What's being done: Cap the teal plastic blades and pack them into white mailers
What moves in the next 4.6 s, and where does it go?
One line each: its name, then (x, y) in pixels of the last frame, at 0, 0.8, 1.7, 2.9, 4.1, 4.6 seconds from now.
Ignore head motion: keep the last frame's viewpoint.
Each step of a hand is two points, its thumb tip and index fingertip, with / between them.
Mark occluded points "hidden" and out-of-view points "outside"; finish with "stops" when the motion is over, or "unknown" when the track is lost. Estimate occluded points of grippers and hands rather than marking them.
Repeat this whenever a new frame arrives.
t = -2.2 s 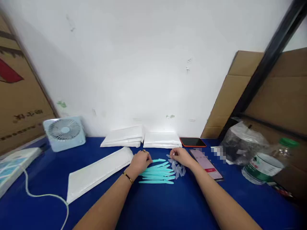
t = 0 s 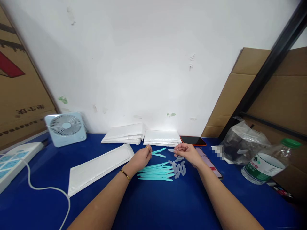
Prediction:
left hand: (151, 153)/(152, 155) (155, 158)/(150, 161) (152, 161)/(153, 162) (156, 167)/(154, 168) (154, 159)/(152, 163) (156, 169)/(155, 167)
right hand: (175, 151)/(175, 150) (173, 154)/(172, 153) (172, 160)/(172, 160) (178, 161)/(176, 162) (172, 161)/(168, 163) (181, 155)/(181, 155)

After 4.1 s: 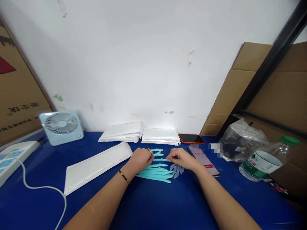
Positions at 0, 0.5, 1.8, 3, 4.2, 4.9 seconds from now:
teal plastic blade: hidden hidden (159, 168) (157, 153) (157, 153) hidden
left hand: (152, 157)/(150, 161) (153, 167)/(152, 165) (151, 169)/(151, 168) (150, 153)/(150, 153) (154, 156)/(155, 154) (155, 171)/(154, 169)
right hand: (169, 159)/(166, 161) (179, 153)/(179, 153) (173, 167)/(172, 166) (171, 155)/(168, 155) (168, 157)/(164, 156) (178, 164)/(175, 164)

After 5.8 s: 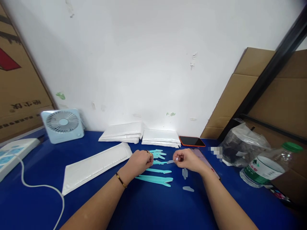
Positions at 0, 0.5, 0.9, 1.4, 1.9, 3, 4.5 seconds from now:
teal plastic blade: (159, 171) (159, 171) (161, 166) (161, 154) (160, 155) hidden hidden
left hand: (152, 163)/(151, 165) (154, 167)/(156, 161) (153, 165)/(153, 167) (152, 156)/(153, 158) (151, 156)/(151, 159) (158, 175)/(156, 173) (152, 169)/(154, 171)
right hand: (178, 163)/(176, 163) (181, 155)/(178, 156) (178, 161)/(178, 161) (176, 153)/(177, 150) (174, 158)/(174, 158) (178, 167)/(175, 167) (185, 168)/(181, 167)

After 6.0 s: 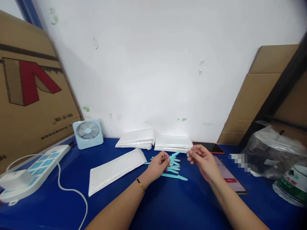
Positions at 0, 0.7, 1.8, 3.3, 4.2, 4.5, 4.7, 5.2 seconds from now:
white padded mailer: (117, 169) (117, 169) (117, 169) (117, 169) (117, 169) (117, 169) (117, 169) (130, 169)
bunch of teal plastic blades: (170, 166) (170, 166) (173, 171) (173, 173) (180, 185) (181, 199) (181, 185) (193, 184)
left hand: (171, 159)/(169, 160) (176, 160)/(172, 162) (166, 177)/(167, 173) (167, 173)/(167, 170) (173, 182)/(171, 181) (174, 185)/(173, 184) (149, 177)/(143, 150) (139, 162)/(141, 161)
right hand: (191, 152)/(191, 148) (185, 151)/(187, 150) (181, 180)/(178, 174) (182, 177)/(177, 169) (182, 194)/(182, 189) (178, 213)/(186, 210) (183, 203)/(191, 199) (196, 204)/(204, 199)

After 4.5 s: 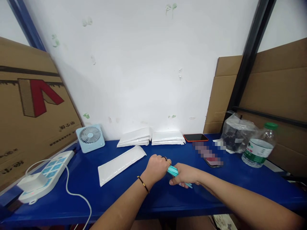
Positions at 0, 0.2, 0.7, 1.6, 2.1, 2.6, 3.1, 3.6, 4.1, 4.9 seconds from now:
white padded mailer: (121, 164) (121, 164) (133, 159) (146, 172) (147, 176) (161, 150) (167, 140) (168, 174) (167, 163) (165, 134)
bunch of teal plastic blades: (174, 172) (173, 164) (181, 160) (178, 167) (172, 168) hidden hidden hidden hidden hidden
left hand: (168, 165)/(168, 165) (149, 164)/(142, 144) (140, 152)/(141, 152) (154, 179)/(159, 159) (160, 174)/(165, 158) (167, 141)/(164, 133) (164, 143)/(164, 140) (162, 203)/(169, 196) (168, 179)/(171, 179) (137, 142)/(139, 142)
right hand: (173, 183)/(178, 180) (177, 177)/(182, 173) (184, 173)/(190, 169) (190, 167)/(187, 164) (180, 178)/(169, 162) (167, 131)/(160, 122) (175, 143)/(172, 140) (181, 192)/(180, 192) (178, 177)/(177, 181) (177, 129)/(181, 130)

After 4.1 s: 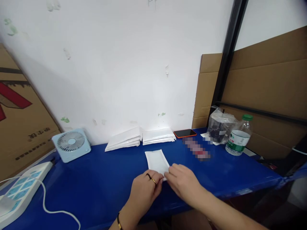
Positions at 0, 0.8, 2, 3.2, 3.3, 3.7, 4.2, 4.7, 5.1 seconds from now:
white padded mailer: (157, 164) (156, 133) (158, 131) stops
white padded mailer: (123, 137) (123, 137) (139, 142) (126, 136) (122, 135) (124, 137) (108, 173) stops
bunch of teal plastic blades: hidden hidden hidden (161, 150) (161, 150) (161, 154) (162, 161) stops
teal plastic blade: hidden hidden hidden hidden hidden hidden hidden (162, 156) (155, 152)
clear plastic blade cap: hidden hidden hidden hidden hidden hidden hidden (169, 155) (170, 148)
left hand: (159, 181)/(162, 180) (126, 145)/(128, 144) (132, 136)/(130, 131) (125, 131)/(128, 126) (120, 129)/(124, 125) (133, 137)/(126, 124) (143, 165)/(142, 151) (158, 161)/(156, 159) (152, 153)/(150, 153)
right hand: (169, 177)/(168, 181) (167, 128)/(170, 128) (160, 144)/(155, 142) (161, 143)/(162, 147) (164, 142)/(165, 147) (168, 141)/(172, 148) (163, 148)/(165, 152) (167, 154)/(167, 155) (171, 148)/(172, 148)

